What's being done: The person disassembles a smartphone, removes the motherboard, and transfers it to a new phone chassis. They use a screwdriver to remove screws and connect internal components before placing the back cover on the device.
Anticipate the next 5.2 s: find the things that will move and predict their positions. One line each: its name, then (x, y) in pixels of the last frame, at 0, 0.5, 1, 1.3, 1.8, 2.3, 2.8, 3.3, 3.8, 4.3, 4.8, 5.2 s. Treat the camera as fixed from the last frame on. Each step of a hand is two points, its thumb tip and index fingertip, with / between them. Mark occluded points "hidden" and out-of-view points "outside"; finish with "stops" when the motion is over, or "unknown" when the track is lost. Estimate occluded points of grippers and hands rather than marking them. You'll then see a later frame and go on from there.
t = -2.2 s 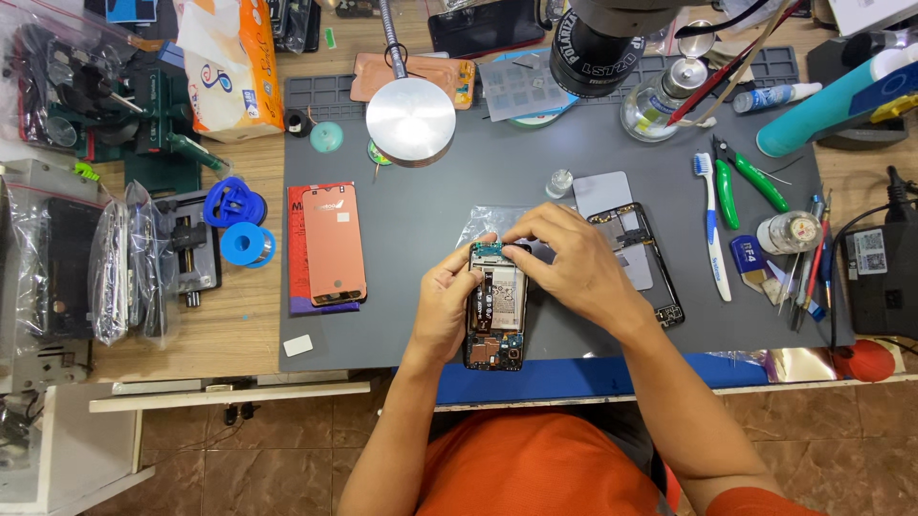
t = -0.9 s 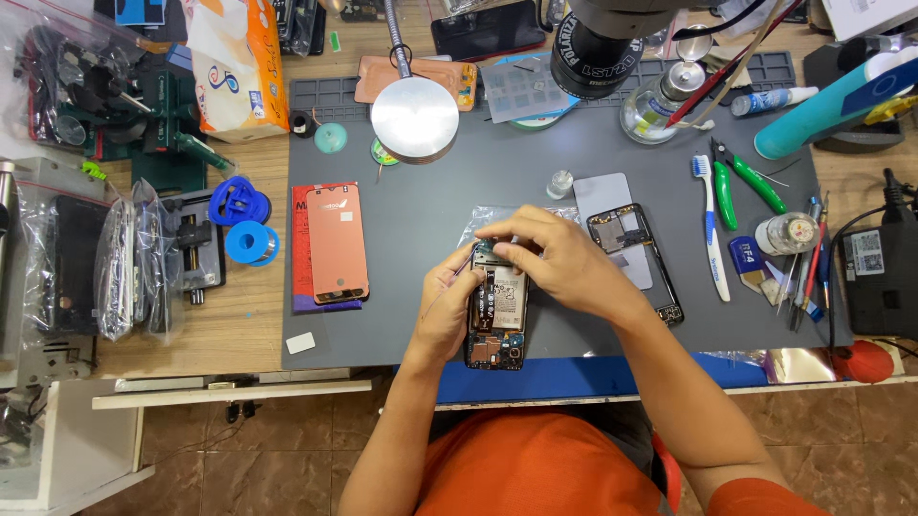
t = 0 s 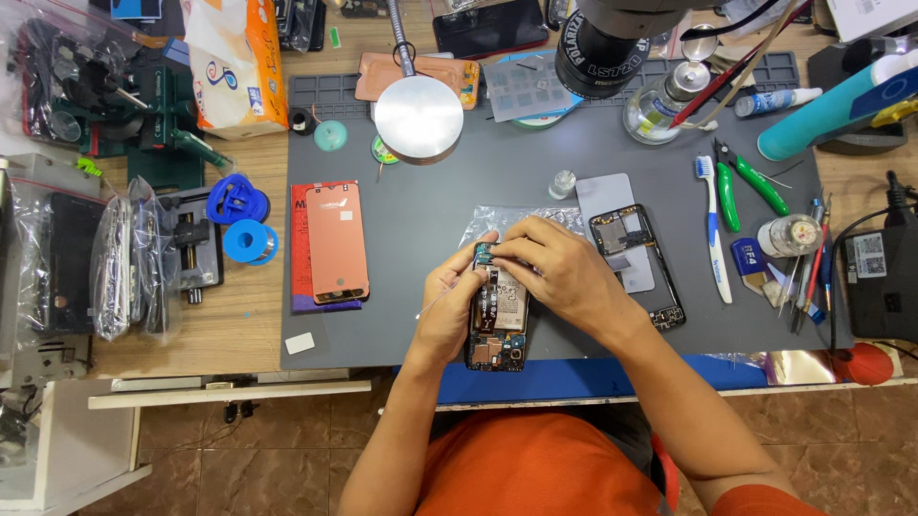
opened smartphone chassis with battery: (498, 307) (501, 305) (513, 306) (511, 306) (504, 308) (448, 298) (462, 292) stops
left hand: (485, 272)/(492, 233) (498, 279)/(496, 233) (454, 384)/(499, 231) (410, 273)/(501, 244) (480, 253)/(485, 250) (455, 233)/(462, 228) (489, 239)/(489, 237) (492, 236)/(489, 227) (486, 223)/(483, 218) (620, 318)/(635, 308) (633, 329)/(647, 325) (647, 341)/(646, 324)
right hand: (502, 260)/(498, 258) (501, 253)/(499, 251) (510, 248)/(509, 245) (514, 250)/(509, 246) (509, 249)/(498, 230) (551, 260)/(552, 243) (678, 241)/(674, 234) (699, 280)/(695, 272) (695, 316)/(687, 309) (674, 309)/(673, 306) (689, 310)/(682, 305) (685, 320)/(682, 315)

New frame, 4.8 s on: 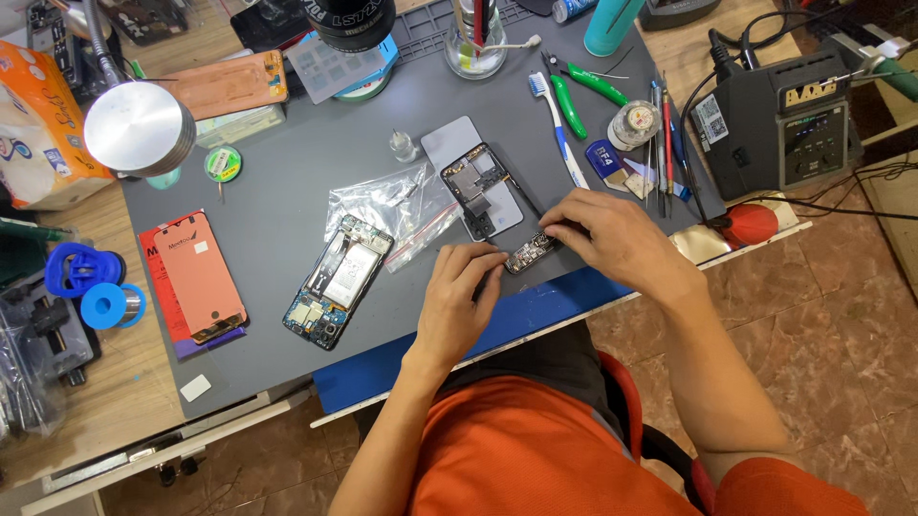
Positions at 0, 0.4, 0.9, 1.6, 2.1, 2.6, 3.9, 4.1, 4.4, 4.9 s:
left hand: (498, 265)/(507, 257) (517, 273)/(509, 257) (517, 273)/(509, 257) (516, 273)/(508, 259) (520, 274)/(513, 264) (520, 275)/(518, 264) (410, 275)/(419, 273) (386, 263)/(395, 267) (404, 266)/(408, 270) (407, 264)/(410, 267)
right hand: (548, 230)/(543, 227) (548, 240)/(547, 236) (539, 243)/(544, 241) (544, 218)/(538, 224) (548, 230)/(547, 228) (545, 236)/(550, 233) (432, 276)/(423, 277) (431, 296)/(427, 297) (511, 356)/(517, 345) (521, 361)/(536, 350)

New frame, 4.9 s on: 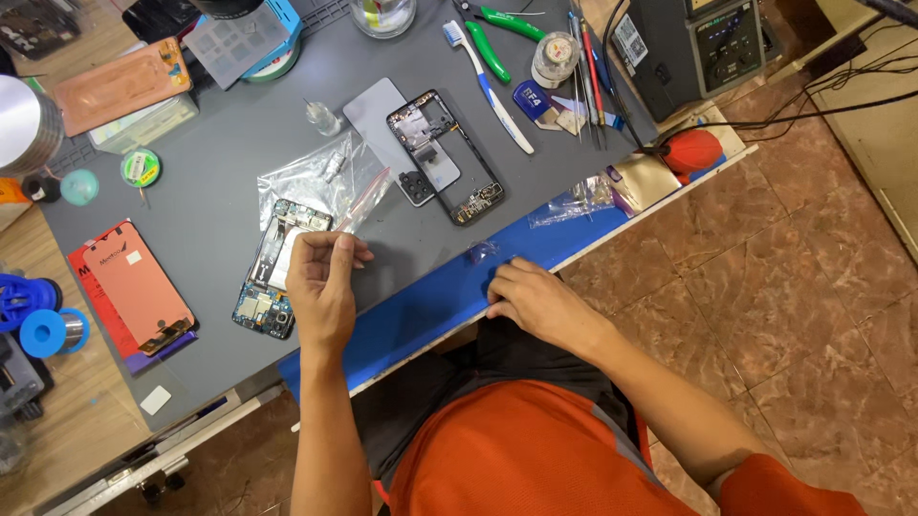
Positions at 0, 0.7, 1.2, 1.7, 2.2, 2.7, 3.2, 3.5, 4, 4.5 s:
grey precision screwdriver: hidden hidden hidden (608, 313) (608, 313) (551, 389) (538, 354) (534, 317) (400, 226) (306, 219)
blue-lined drawer: (509, 261) (534, 304) (534, 304) (534, 304) (534, 304) (537, 296) (515, 282) (510, 272) (481, 269) (481, 269)
clear zip bag: (574, 204) (608, 238) (596, 260) (490, 249) stops
left hand: (343, 236)/(348, 240) (343, 243)/(348, 246) (342, 244)/(345, 247) (340, 247)/(344, 249) (342, 249)/(346, 250) (344, 253)/(350, 255) (346, 254)/(353, 258) (350, 257)/(359, 264) (320, 249)/(332, 247) (318, 254)/(328, 251)
right hand: (485, 319)/(499, 306) (570, 300)/(597, 254) (638, 258)/(631, 247) (613, 293)/(598, 278) (618, 317)/(621, 301) (560, 386)/(554, 380) (526, 340)/(541, 341) (531, 321)/(541, 312) (397, 237)/(388, 212) (323, 221)/(333, 175)

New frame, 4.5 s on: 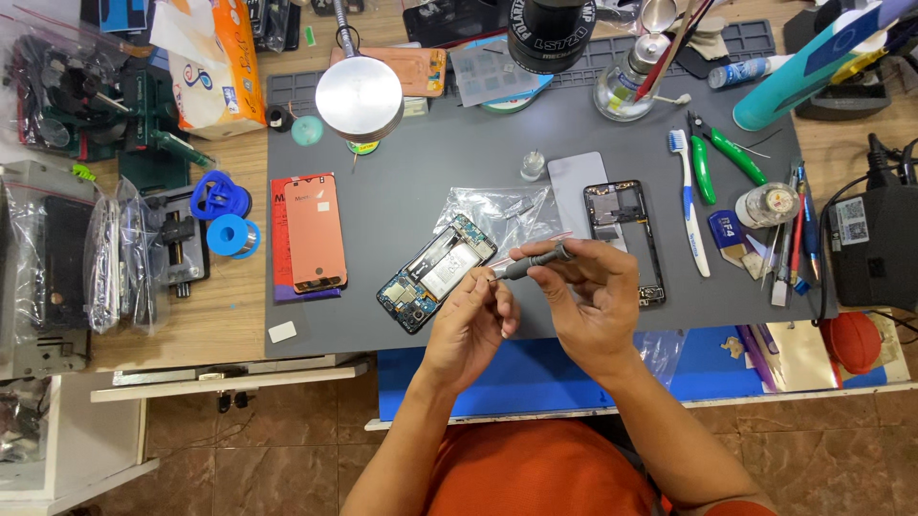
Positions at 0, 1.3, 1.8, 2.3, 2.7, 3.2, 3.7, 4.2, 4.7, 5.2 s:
grey precision screwdriver: (528, 264) (527, 263) (527, 267) (521, 258) (508, 220) (470, 209) (473, 206) (547, 207) (733, 223) (706, 218)
left hand: (483, 279)/(491, 280) (476, 280)/(486, 278) (470, 280)/(480, 278) (467, 279)/(478, 278) (457, 275)/(444, 249) (469, 267)/(444, 228) (468, 268)/(443, 228) (471, 280)/(438, 228) (541, 275)/(537, 250) (463, 283)/(430, 231)
right hand: (537, 270)/(574, 241) (534, 270)/(580, 247) (535, 277)/(579, 259) (518, 273)/(569, 242) (506, 234)/(534, 198) (473, 221)/(471, 186) (481, 216)/(481, 183) (546, 217)/(575, 179) (734, 225)/(805, 211) (707, 221)/(771, 202)

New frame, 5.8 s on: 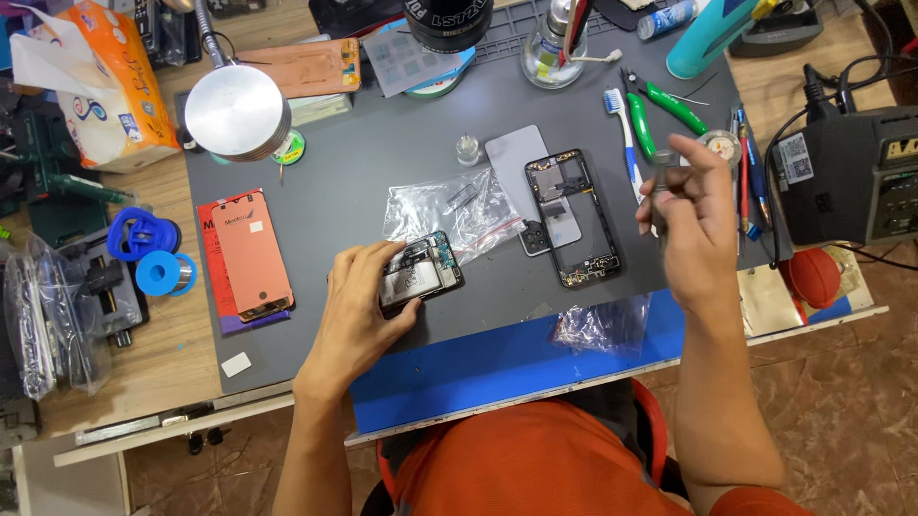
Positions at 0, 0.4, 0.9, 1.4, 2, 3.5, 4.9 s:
black phone midframe: (572, 219) (573, 219) (552, 213) (382, 205) (369, 245) (385, 268) (372, 200)
grey precision screwdriver: (661, 193) (618, 215) (612, 202) (400, 197) (478, 240) (485, 253) (439, 244)
left hand: (415, 309)/(404, 246) (416, 312)/(412, 251) (394, 284)/(384, 242) (312, 219)/(318, 196) (329, 295)/(291, 235) (343, 326)/(327, 251) (348, 260)/(303, 202)
right hand: (665, 197)/(673, 141) (596, 218)/(619, 208) (589, 204)/(608, 198) (411, 193)/(415, 192) (447, 255)/(455, 242) (459, 260)/(471, 242) (429, 250)/(438, 228)

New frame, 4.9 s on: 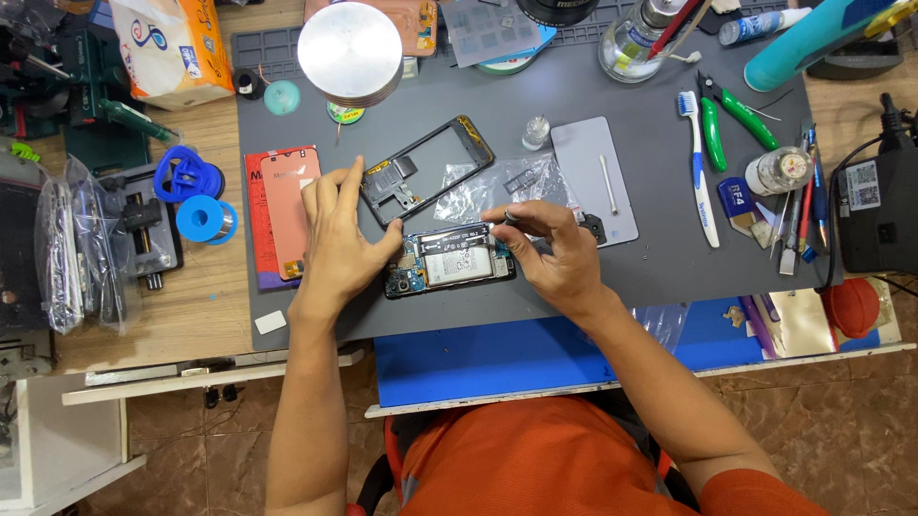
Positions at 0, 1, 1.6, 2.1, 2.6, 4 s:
opened smartphone chassis with battery: (449, 261) (454, 258) (459, 256) (459, 257) (445, 255) (420, 275)
grey precision screwdriver: (512, 224) (518, 230) (616, 188) (665, 185) (674, 188) (674, 188)
left hand: (398, 230)/(362, 163) (468, 264)/(467, 220) (475, 286)/(469, 227) (472, 289)/(469, 222) (459, 287)/(454, 221) (502, 268)/(493, 231)
right hand: (496, 229)/(511, 207) (511, 245)/(500, 229) (607, 199)/(639, 153) (658, 184)/(669, 162) (526, 252)/(503, 232) (583, 242)/(606, 210)

